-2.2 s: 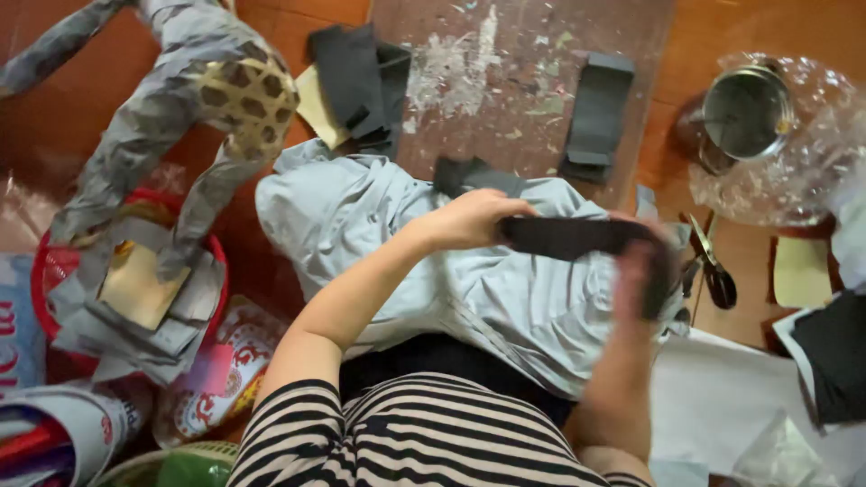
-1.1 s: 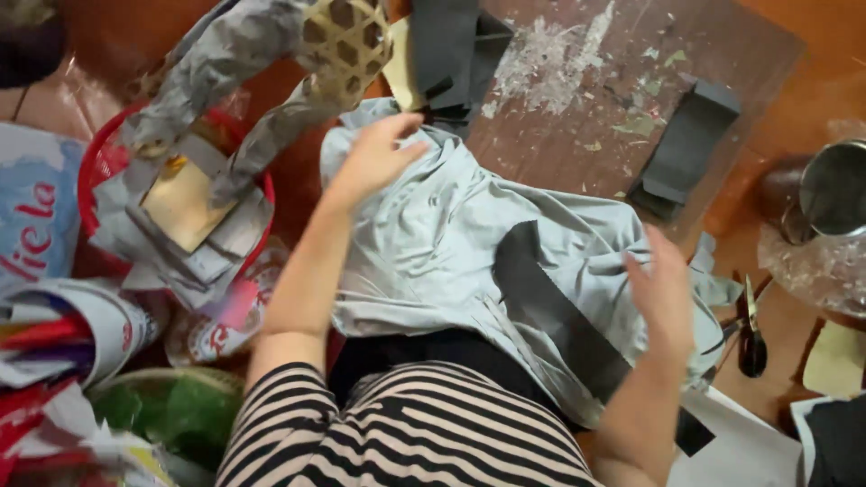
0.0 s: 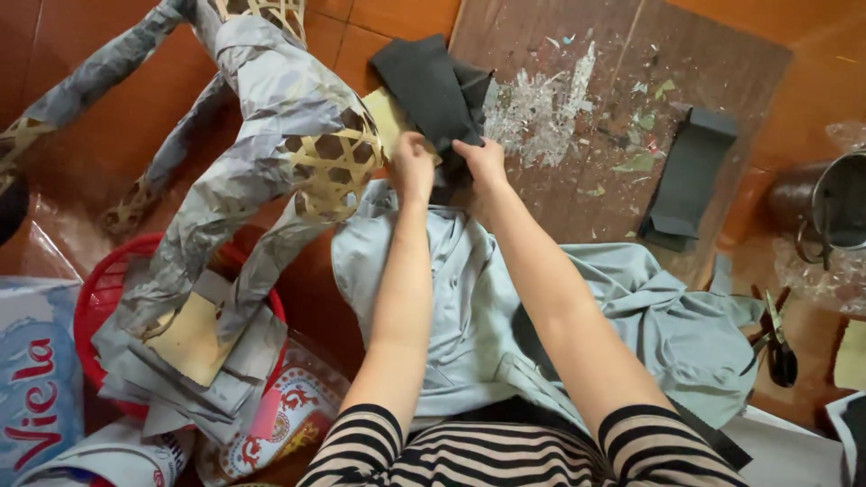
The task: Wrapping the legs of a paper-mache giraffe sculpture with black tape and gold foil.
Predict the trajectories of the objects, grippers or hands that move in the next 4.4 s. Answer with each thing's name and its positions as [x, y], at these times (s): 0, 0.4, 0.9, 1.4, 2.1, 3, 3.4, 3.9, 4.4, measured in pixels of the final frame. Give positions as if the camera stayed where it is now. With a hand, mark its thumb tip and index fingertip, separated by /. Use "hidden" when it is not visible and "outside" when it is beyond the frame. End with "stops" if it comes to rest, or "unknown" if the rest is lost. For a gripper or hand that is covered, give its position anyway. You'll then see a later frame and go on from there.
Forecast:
bunch of black paper strips: [433, 92] [465, 101] [675, 221] [755, 360] [749, 311] stops
stack of gold foil sheets: [386, 122] [409, 129] [416, 140] [483, 171] [591, 265] [649, 278] [647, 274] [684, 301] [730, 363]
paper-mache bamboo giraffe sculpture: [277, 88] [277, 88] [277, 88] [277, 88] [277, 88] [244, 78] [291, 29] [473, 28] [594, 54]
left hand: [424, 144]/[428, 141] [418, 138]/[396, 121] [408, 158]/[404, 133] [460, 186]/[461, 160] [483, 235]/[491, 203] [114, 212]/[132, 211] [239, 112]/[278, 128] [521, 148]/[508, 108] [496, 213]/[509, 159]
right hand: [454, 141]/[456, 140] [481, 147]/[483, 132] [674, 280]/[687, 264] [734, 383]/[748, 379] [606, 283]/[604, 281] [660, 292]/[662, 273] [657, 286]/[658, 270] [699, 322]/[694, 302] [725, 387]/[749, 391]

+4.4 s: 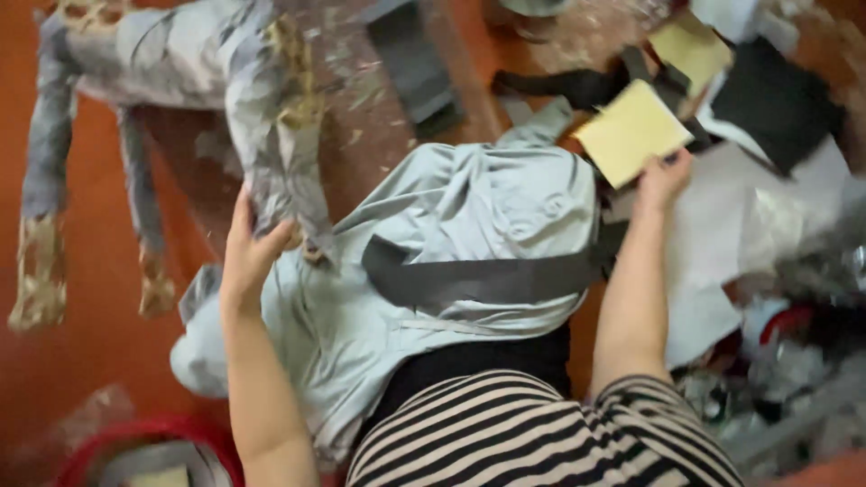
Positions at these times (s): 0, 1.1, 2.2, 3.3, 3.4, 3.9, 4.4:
stack of gold foil sheets: [632, 133] [606, 132] [594, 122] stops
single gold foil sheet: hidden [612, 125] [362, 250] [299, 226] [306, 225] [305, 219] [334, 209]
paper-mache bamboo giraffe sculpture: [189, 57] [211, 79] [251, 131] stops
left hand: [293, 225]/[265, 176] [308, 254]/[331, 240] [336, 265]/[344, 268] [285, 238]/[329, 225] [325, 232]/[329, 219] [321, 216]/[330, 206] [320, 183]/[320, 169]
right hand: [651, 153]/[671, 138] [639, 142]/[645, 139] [396, 247]/[400, 251] [334, 227]/[336, 219] [332, 215]/[335, 209] [315, 201]/[321, 196] [320, 184]/[330, 180]

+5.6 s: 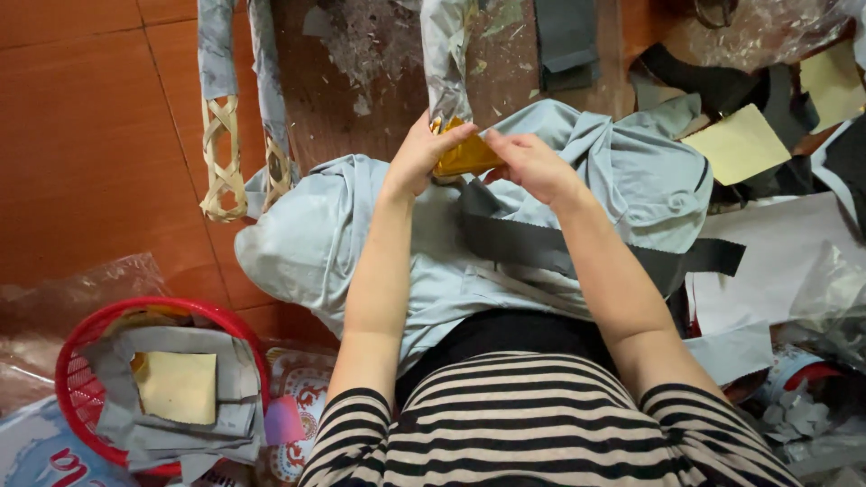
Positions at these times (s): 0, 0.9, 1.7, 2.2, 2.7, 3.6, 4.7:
long black paper strip: [562, 249] [562, 249] [562, 249] [562, 249] [600, 268] [639, 234] [695, 220]
single gold foil sheet: [464, 152] [469, 146] [452, 148] [455, 149] [439, 148] stops
left hand: [470, 129]/[463, 109] [467, 121]/[469, 118] [432, 105]/[468, 111] [454, 117]/[472, 117] [451, 121]/[456, 132] [522, 171]/[514, 178] [535, 176]/[531, 165]
right hand: [491, 133]/[473, 156] [459, 183]/[473, 125] [425, 88]/[457, 18] [419, 61]/outside [503, 258]/[510, 226] [567, 172]/[565, 169] [565, 155]/[570, 146]

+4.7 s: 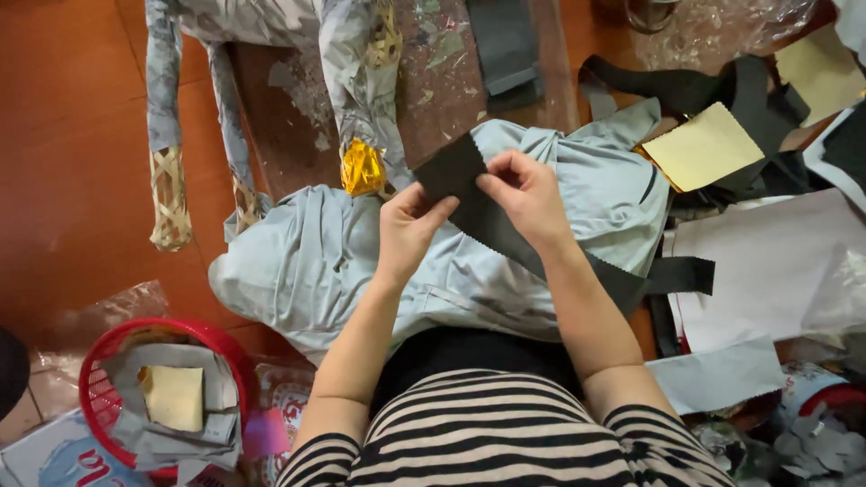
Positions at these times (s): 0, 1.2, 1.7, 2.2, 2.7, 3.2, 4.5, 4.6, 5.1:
long black paper strip: [541, 250] [549, 195] [557, 190] [561, 185] [559, 189] [379, 218] stops
long black paper strip: hidden [640, 87] [641, 79] [635, 74] [619, 28] [606, 132] [560, 112] [561, 116] [555, 90]
left hand: [453, 201]/[450, 190] [437, 221]/[439, 224] [439, 222]/[440, 227] [441, 223]/[441, 230] [441, 223]/[439, 236] [405, 188]/[409, 185] [405, 145]/[407, 153] [408, 146]/[406, 153] [390, 150]/[387, 155]
right hand: [480, 180]/[485, 171] outside outside outside outside [481, 66]/[455, 12] [476, 129]/[477, 127] [474, 128]/[472, 125] [468, 101]/[469, 108]

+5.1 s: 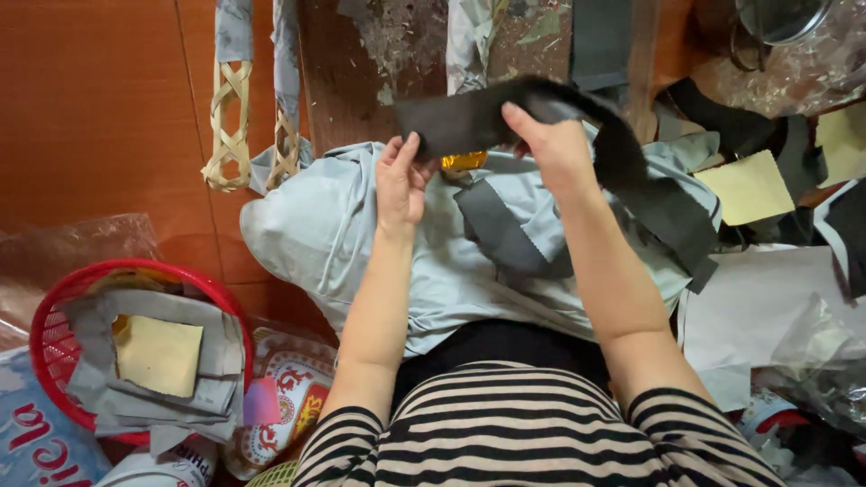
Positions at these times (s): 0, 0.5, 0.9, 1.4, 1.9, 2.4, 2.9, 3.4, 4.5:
long black paper strip: [548, 264] [548, 264] [548, 264] [548, 264] [608, 169] [723, 152] [734, 142] stops
long black paper strip: [595, 119] [582, 123] [582, 128] [586, 133] [643, 114] [647, 151] [656, 141] [609, 129] [444, 127]
left hand: [409, 137]/[404, 141] [427, 128]/[431, 140] [441, 135]/[442, 118] [488, 139]/[479, 113] [492, 141]/[479, 118] [491, 142]/[479, 121] [491, 144]/[478, 122] [466, 129]/[476, 120] [388, 124]/[321, 104]
right hand: [510, 108]/[506, 115] [517, 118]/[514, 117] [515, 116]/[505, 116] [519, 122]/[508, 115] [663, 121]/[671, 100] [718, 180]/[761, 145] [666, 246]/[651, 248] [485, 132]/[512, 96] [479, 103]/[450, 94]

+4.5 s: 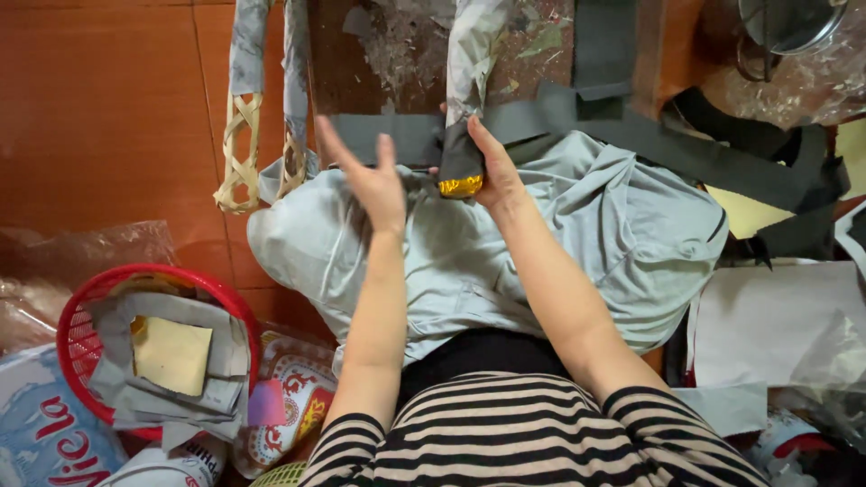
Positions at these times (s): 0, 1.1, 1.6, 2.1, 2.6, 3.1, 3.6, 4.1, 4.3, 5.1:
long black paper strip: [440, 139] [500, 125] [493, 118] [470, 110] [449, 125] [398, 112] [525, 82] [492, 106] [490, 107] [449, 131]
left hand: [385, 136]/[320, 117] [468, 146]/[448, 111] [473, 145]/[443, 114] [461, 150]/[427, 103] [389, 142]/[368, 125] [376, 111]/[352, 99] [509, 132]/[510, 59] [470, 126]/[460, 99] [475, 127]/[454, 92] [469, 140]/[448, 96]
right hand: [475, 116]/[447, 107] [487, 124]/[498, 102] [478, 133]/[476, 119] [445, 111]/[440, 105] [444, 118]/[430, 94] [443, 116]/[442, 92] [489, 119]/[481, 114] [521, 102]/[510, 99] [536, 103]/[526, 103] [432, 90]/[439, 107]

